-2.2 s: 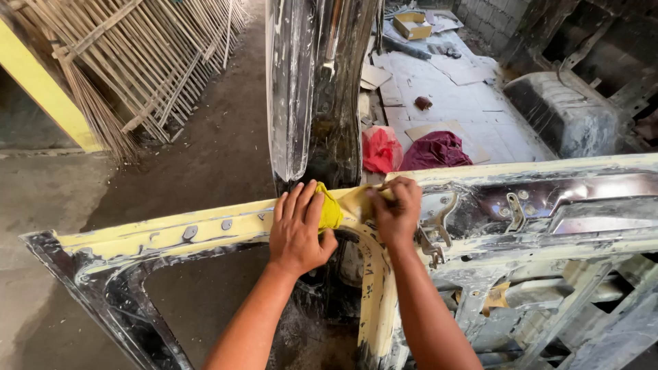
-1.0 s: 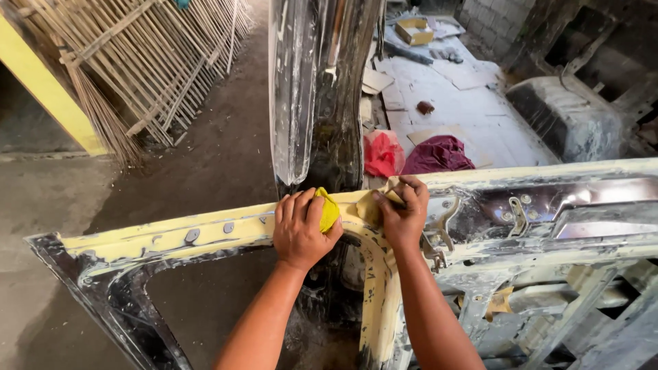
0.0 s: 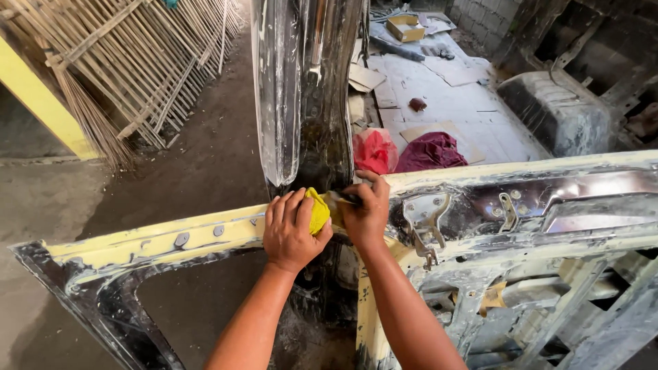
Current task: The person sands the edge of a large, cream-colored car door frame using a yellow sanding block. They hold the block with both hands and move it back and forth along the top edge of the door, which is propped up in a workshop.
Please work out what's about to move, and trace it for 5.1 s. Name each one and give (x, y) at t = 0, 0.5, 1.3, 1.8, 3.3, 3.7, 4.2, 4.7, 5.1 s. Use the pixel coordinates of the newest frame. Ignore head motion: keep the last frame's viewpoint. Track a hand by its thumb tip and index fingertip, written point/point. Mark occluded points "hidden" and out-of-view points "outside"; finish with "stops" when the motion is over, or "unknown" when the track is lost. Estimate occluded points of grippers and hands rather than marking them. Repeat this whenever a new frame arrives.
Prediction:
yellow cloth: (317, 211) (356, 197) (304, 216) (260, 228) (265, 227) (270, 222) (300, 219) (314, 214) (269, 224)
folded tan sandpaper: (343, 199) (384, 206) (383, 216) (351, 217) (379, 221) (379, 214) (384, 220) (382, 215) (346, 212)
left hand: (326, 216)/(309, 196) (364, 215)/(355, 198) (321, 225)/(313, 213) (271, 222)/(258, 219) (278, 222)/(264, 214) (282, 221)/(267, 214) (311, 217)/(298, 208) (327, 227)/(323, 210) (278, 220)/(269, 213)
right hand: (345, 202)/(351, 195) (380, 199)/(392, 204) (395, 206)/(406, 207) (345, 211)/(373, 201) (351, 245)/(372, 220) (340, 250)/(356, 223) (343, 257)/(360, 227) (352, 250)/(374, 219) (321, 255)/(326, 224)

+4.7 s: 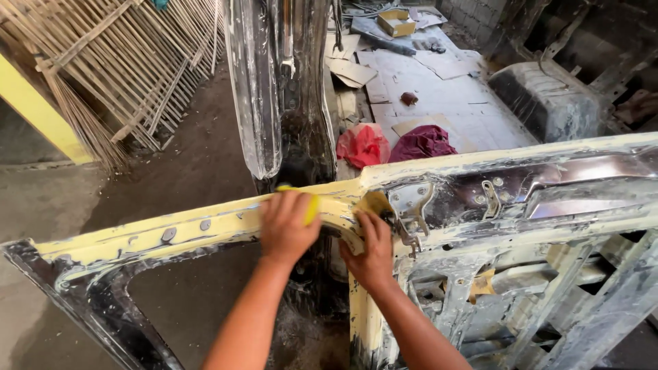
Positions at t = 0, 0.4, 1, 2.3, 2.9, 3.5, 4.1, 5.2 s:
yellow cloth: (306, 206) (263, 215) stops
folded tan sandpaper: (373, 206) (337, 202) (363, 188) (379, 185) (328, 185) (348, 185) (325, 194) (338, 194)
left hand: (319, 218)/(316, 202) (272, 211)/(262, 205) stops
right hand: (345, 240)/(365, 209) (314, 245)/(318, 214) (319, 229)/(346, 192) (328, 220)/(357, 182) (294, 250)/(307, 193) (341, 198)/(340, 188) (325, 193)/(339, 182) (341, 187)/(352, 186)

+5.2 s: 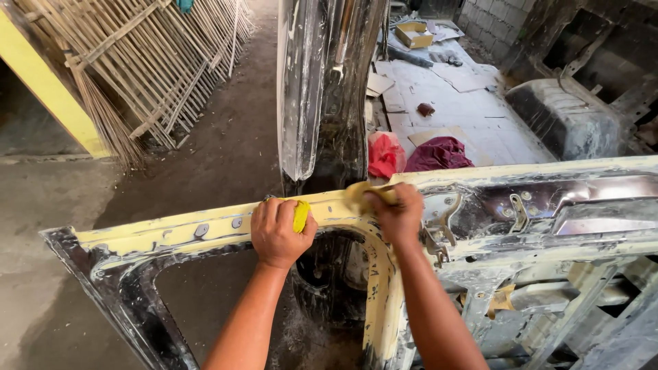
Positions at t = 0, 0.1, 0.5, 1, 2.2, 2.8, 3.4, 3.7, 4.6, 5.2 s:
yellow cloth: (299, 216) (300, 216) (301, 216) (301, 216) (302, 215) (302, 215) (298, 214) (326, 209) (243, 219) (241, 222)
folded tan sandpaper: (368, 196) (331, 198) (366, 191) (394, 191) (329, 202) (321, 199) (348, 194) (377, 197) (299, 204) (310, 208)
left hand: (307, 210)/(296, 204) (307, 211)/(296, 204) (308, 210)/(298, 205) (309, 211)/(298, 204) (308, 210)/(297, 204) (308, 211)/(298, 204) (307, 209)/(296, 203) (333, 204)/(324, 197) (252, 215)/(237, 208) (249, 217)/(236, 209)
right hand: (371, 190)/(382, 189) (338, 195)/(353, 198) (364, 191)/(373, 193) (387, 190)/(394, 187) (340, 198)/(355, 197) (332, 198)/(348, 200) (346, 194)/(364, 199) (377, 191)/(390, 200) (308, 205)/(312, 197) (310, 209)/(316, 202)

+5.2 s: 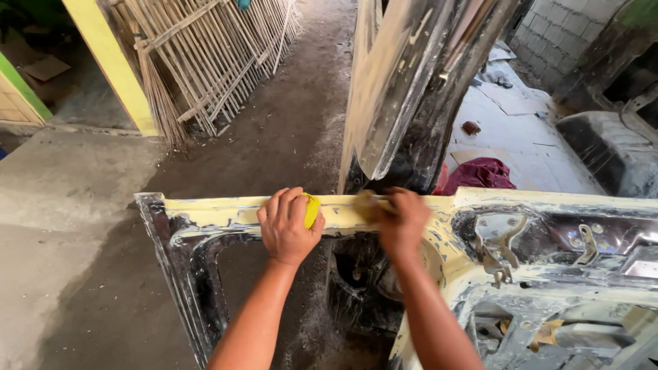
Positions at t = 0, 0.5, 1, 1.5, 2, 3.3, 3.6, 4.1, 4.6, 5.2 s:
folded tan sandpaper: (372, 206) (354, 202) (352, 201) (343, 200) (339, 200) (409, 207) (339, 211) (341, 203) (393, 204) (358, 211)
right hand: (372, 207)/(380, 200) (357, 203)/(365, 198) (356, 200)/(368, 195) (347, 198)/(360, 198) (344, 197)/(358, 196) (401, 204)/(417, 200) (346, 216)/(356, 206) (349, 206)/(352, 203) (404, 216)/(390, 193) (369, 217)/(357, 203)

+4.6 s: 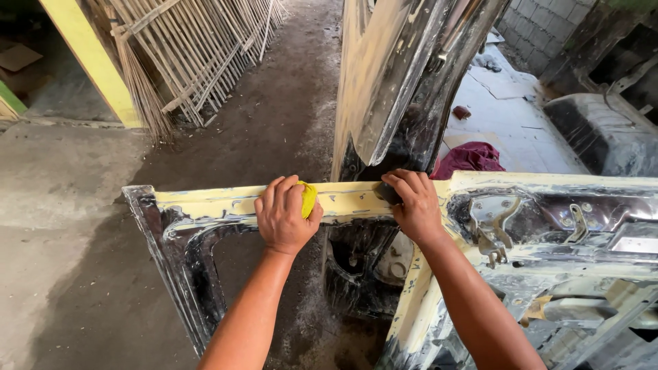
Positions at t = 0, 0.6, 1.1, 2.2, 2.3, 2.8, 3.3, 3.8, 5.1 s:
yellow cloth: (307, 199) (306, 200) (306, 199) (304, 200) (305, 199) (415, 209) (223, 206) (225, 206) (207, 209)
folded tan sandpaper: (388, 192) (354, 200) (333, 199) (339, 199) (347, 198) (431, 201) (355, 204) (333, 198) (249, 203)
left hand: (314, 198)/(302, 188) (313, 197)/(301, 187) (310, 197)/(299, 186) (310, 197)/(298, 187) (311, 199)/(300, 188) (414, 216)/(408, 193) (237, 206)/(230, 198) (233, 204)/(219, 197) (218, 212)/(200, 200)
right hand: (399, 204)/(386, 181) (365, 206)/(352, 191) (347, 205)/(340, 193) (360, 197)/(352, 186) (360, 202)/(355, 193) (424, 200)/(429, 193) (362, 208)/(358, 196) (324, 200)/(331, 189) (256, 204)/(256, 193)

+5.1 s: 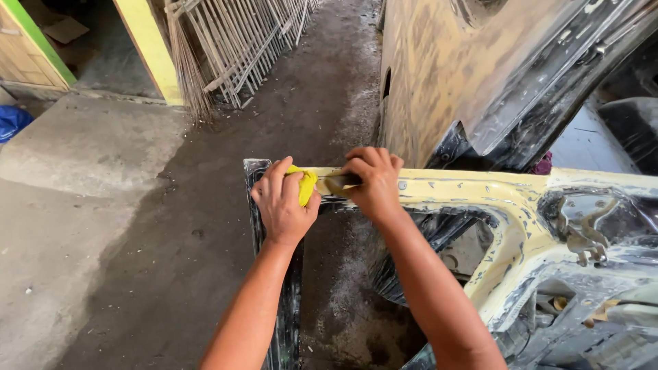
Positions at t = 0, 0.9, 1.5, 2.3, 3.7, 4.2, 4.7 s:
yellow cloth: (304, 185) (270, 190) (267, 196) (266, 199) (255, 204) stops
folded tan sandpaper: (339, 183) (306, 179) (307, 183) (321, 181) (267, 177) (264, 170) (276, 183)
left hand: (313, 189)/(300, 176) (279, 187)/(260, 181) (276, 188)/(256, 180) (275, 192)/(256, 184) (264, 197)/(246, 191) stops
right hand: (344, 184)/(349, 173) (311, 181)/(316, 170) (309, 183)/(319, 175) (321, 181)/(321, 165) (267, 178)/(269, 169) (268, 176)/(268, 165) (286, 183)/(284, 174)

